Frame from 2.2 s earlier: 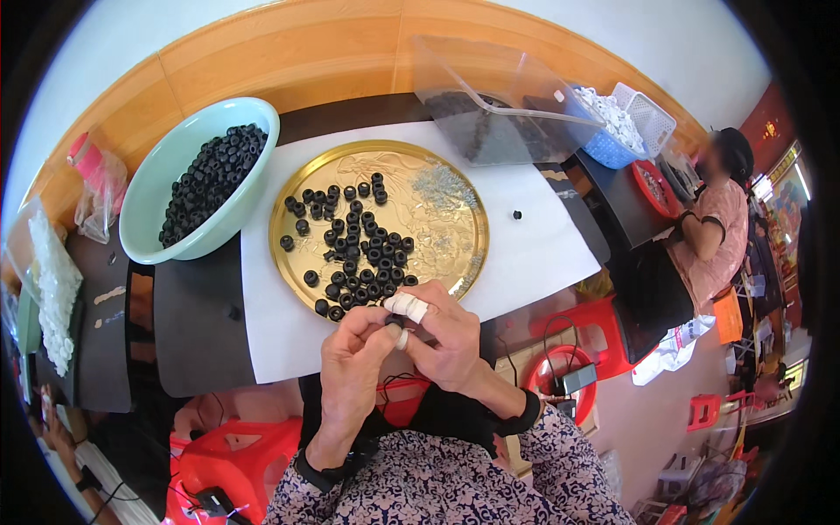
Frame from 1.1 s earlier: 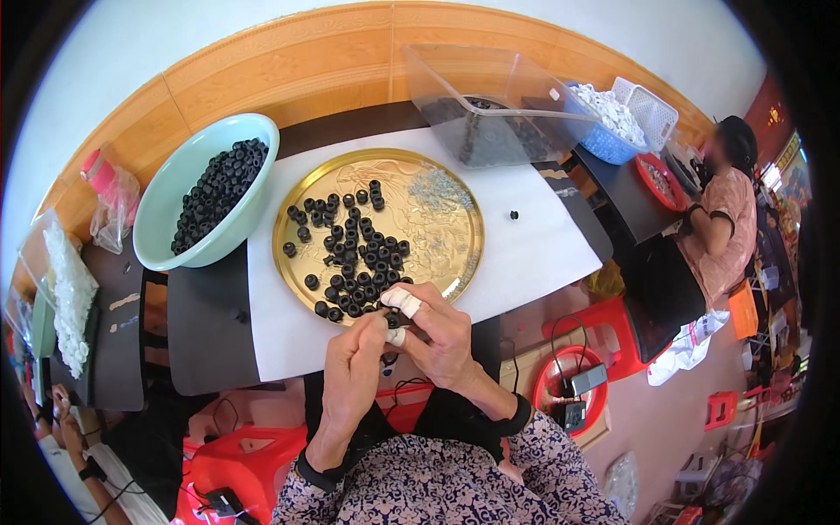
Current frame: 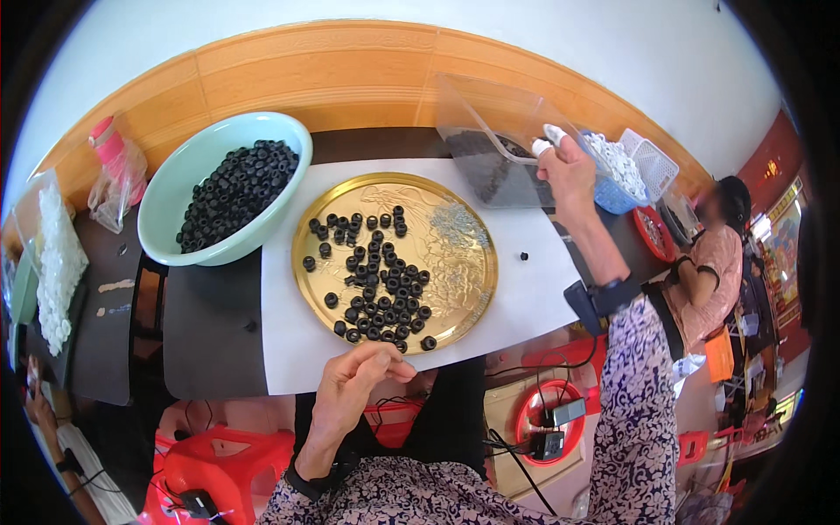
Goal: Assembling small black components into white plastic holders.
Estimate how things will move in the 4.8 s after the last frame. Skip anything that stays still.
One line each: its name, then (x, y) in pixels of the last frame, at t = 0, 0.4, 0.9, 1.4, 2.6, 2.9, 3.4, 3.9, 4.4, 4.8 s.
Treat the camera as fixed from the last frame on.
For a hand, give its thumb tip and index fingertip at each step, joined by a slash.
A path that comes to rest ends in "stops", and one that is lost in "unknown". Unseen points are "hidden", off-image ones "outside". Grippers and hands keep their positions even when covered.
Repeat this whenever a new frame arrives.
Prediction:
small black plastic cap: hidden hidden (332, 324) (367, 341) (399, 360) (398, 360) (397, 354) (387, 357) (375, 353) (368, 351)
left hand: (382, 355)/(401, 356) (379, 361)/(400, 368) (332, 348)/(345, 340) (364, 351)/(368, 333) (395, 365)/(404, 352) (394, 366)/(402, 354) (391, 363)/(401, 344) (389, 365)/(395, 346) (376, 361)/(384, 345) (367, 362)/(368, 339)
right hand: (538, 145)/(539, 131) (371, 258)/(355, 244) (350, 331)/(338, 307) (387, 344)/(384, 336) (432, 267)/(427, 260) (435, 325)/(435, 319) (426, 345)/(422, 333) (402, 358)/(390, 347) (387, 351)/(375, 341) (379, 347)/(372, 338)

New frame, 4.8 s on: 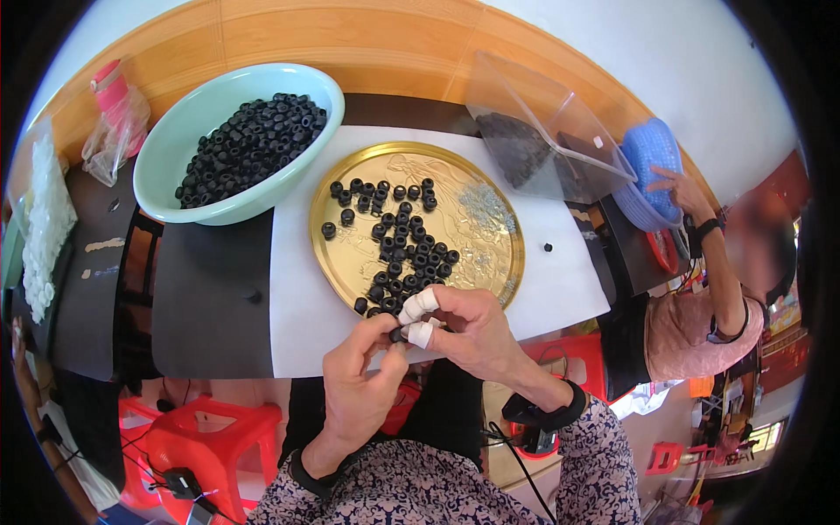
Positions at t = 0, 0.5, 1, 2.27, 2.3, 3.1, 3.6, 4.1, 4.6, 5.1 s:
small black plastic cap: (398, 335) (405, 344) (416, 355) (404, 333) (405, 333) (413, 335) stops
left hand: (394, 346)/(397, 321) (401, 357)/(406, 333) (409, 367)/(415, 344) (402, 342)/(409, 323) (402, 342)/(409, 322) (407, 343)/(417, 323) (403, 343)/(417, 327) stops
right hand: (412, 331)/(403, 321) (391, 235)/(383, 225) (399, 259)/(386, 249) (436, 325)/(422, 311) (437, 325)/(424, 309) (433, 335)/(420, 318) (417, 356)/(415, 315) (411, 348)/(422, 319) (409, 351)/(420, 320) (413, 345)/(428, 318)

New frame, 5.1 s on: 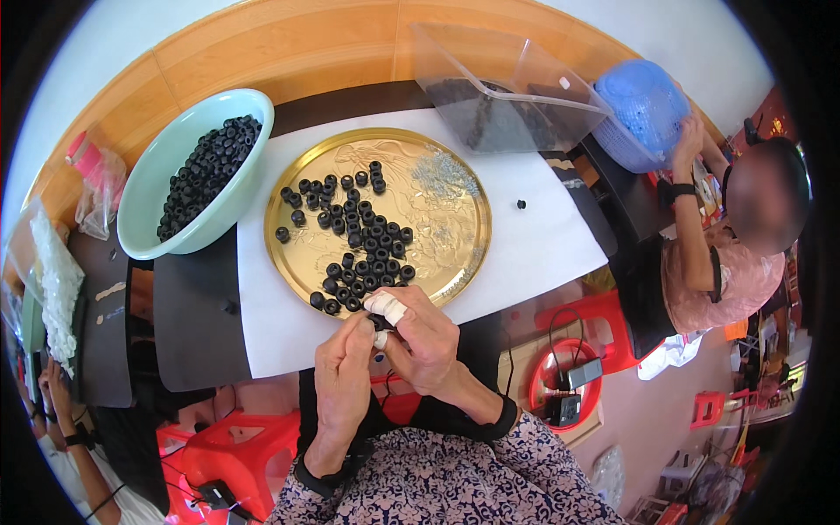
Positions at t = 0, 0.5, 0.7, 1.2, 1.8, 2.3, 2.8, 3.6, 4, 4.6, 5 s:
small black plastic cap: (378, 322) (389, 323) (384, 321) (383, 323) (426, 243) hidden hidden hidden hidden hidden hidden
small black plastic cap: hidden hidden hidden hidden hidden hidden hidden (349, 317) (365, 321) (374, 312) (372, 297)
left hand: (366, 326)/(381, 317) (377, 322)/(393, 320) (371, 323)/(388, 316) (376, 324)/(383, 312) (341, 319)/(368, 319) (362, 326)/(381, 323) (366, 332)/(385, 328) (337, 321)/(346, 300) (361, 328)/(369, 310) (366, 321)/(378, 301) (365, 301)/(380, 284)
right hand: (376, 330)/(378, 301) (381, 329)/(388, 301) (377, 330)/(383, 297) (375, 332)/(381, 306) (415, 260)/(418, 226) (516, 65)/(514, 63) (329, 222)/(322, 209) (368, 324)/(365, 307) (424, 235)/(418, 228) (413, 234)/(406, 226) (383, 291)/(374, 282)

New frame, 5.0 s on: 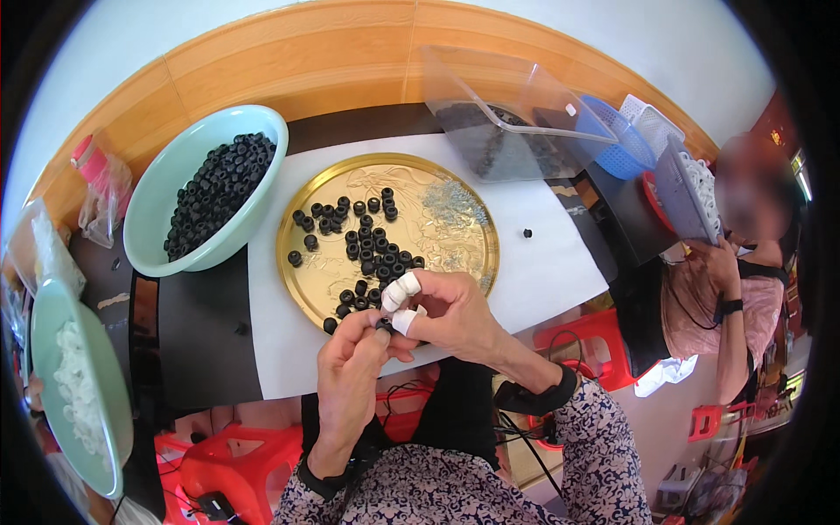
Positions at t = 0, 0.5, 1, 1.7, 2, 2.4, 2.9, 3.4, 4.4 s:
small black plastic cap: (385, 325) (371, 337) (327, 406) hidden hidden hidden (371, 387) (366, 387) (363, 353)
green basin for white plastic holders: (79, 387) (79, 387) (79, 387) (64, 415) (42, 402) (350, 318) (613, 244) (608, 237) (666, 75)
left hand: (378, 329)/(393, 313) (372, 343)/(379, 325) (324, 417)/(332, 399) (312, 412)/(307, 395) (312, 416)/(304, 398) (302, 393)/(305, 376) (364, 392)/(374, 379) (361, 393)/(372, 380) (358, 359)/(369, 346)
right hand: (397, 321)/(388, 311) (379, 328)/(374, 317) (186, 351)/(194, 320) (185, 416)/(183, 379) (238, 429)/(229, 386) (507, 382)/(492, 348) (621, 325)/(611, 305) (632, 300)/(609, 289) (442, 241)/(435, 233)

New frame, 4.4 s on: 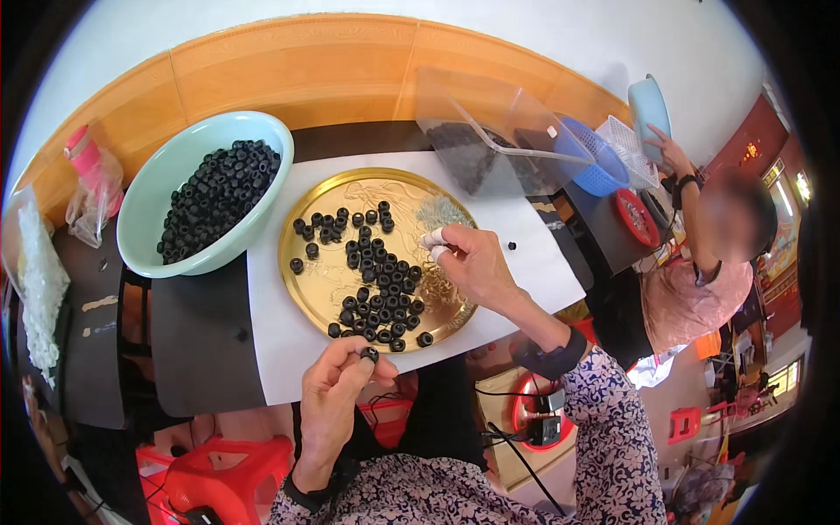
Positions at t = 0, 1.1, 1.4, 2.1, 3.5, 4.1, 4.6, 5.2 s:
small black plastic cap: (369, 354) (379, 353) (369, 353) (416, 368) (404, 383) (382, 375) (382, 371) (385, 380)
green basin for white plastic holders: (650, 121) (650, 121) (650, 121) (630, 268) (116, 424) (113, 405) (83, 416) hidden
left hand: (364, 361)/(375, 348) (373, 359)/(383, 346) (364, 360)/(373, 345) (410, 372)/(422, 362) (400, 388)/(411, 375) (374, 379)/(387, 368) (374, 373)/(387, 362) (378, 383)/(391, 371)
right hand: (438, 250)/(431, 243) (411, 253)/(399, 244) (406, 259)/(406, 230) (611, 338)/(576, 326) (195, 457)/(210, 460) (181, 428)/(203, 443) (162, 424)/(175, 404) (357, 221)/(352, 213)

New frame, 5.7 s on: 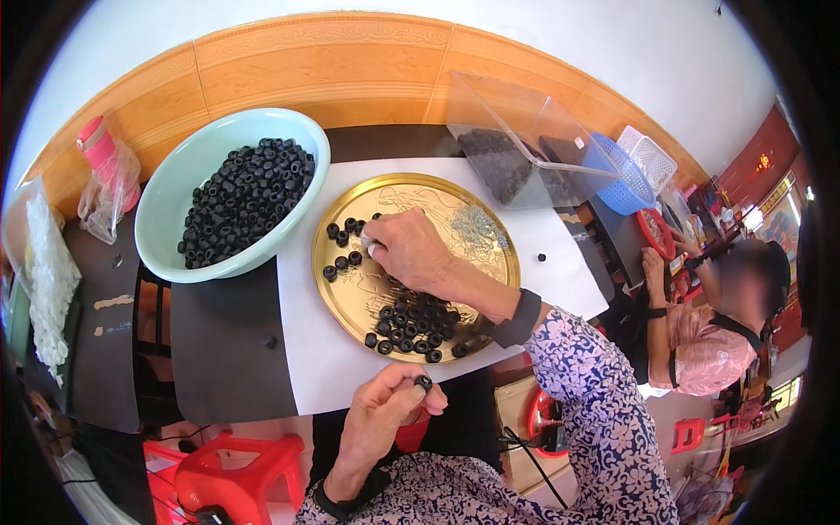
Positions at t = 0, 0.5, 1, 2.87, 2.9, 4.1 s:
small black plastic cap: (423, 383) (419, 381) (413, 378) (414, 369) (416, 369) (425, 366)
left hand: (417, 386)/(429, 375) (413, 383)/(424, 371) (407, 381)/(418, 369) (408, 372)/(423, 356) (409, 373)/(424, 357) (414, 358)/(428, 345)
right hand: (373, 247)/(374, 246) (381, 255)/(382, 249) (375, 253)/(372, 243) (429, 379)/(417, 355) (429, 383)/(418, 357) (425, 381)/(424, 348)

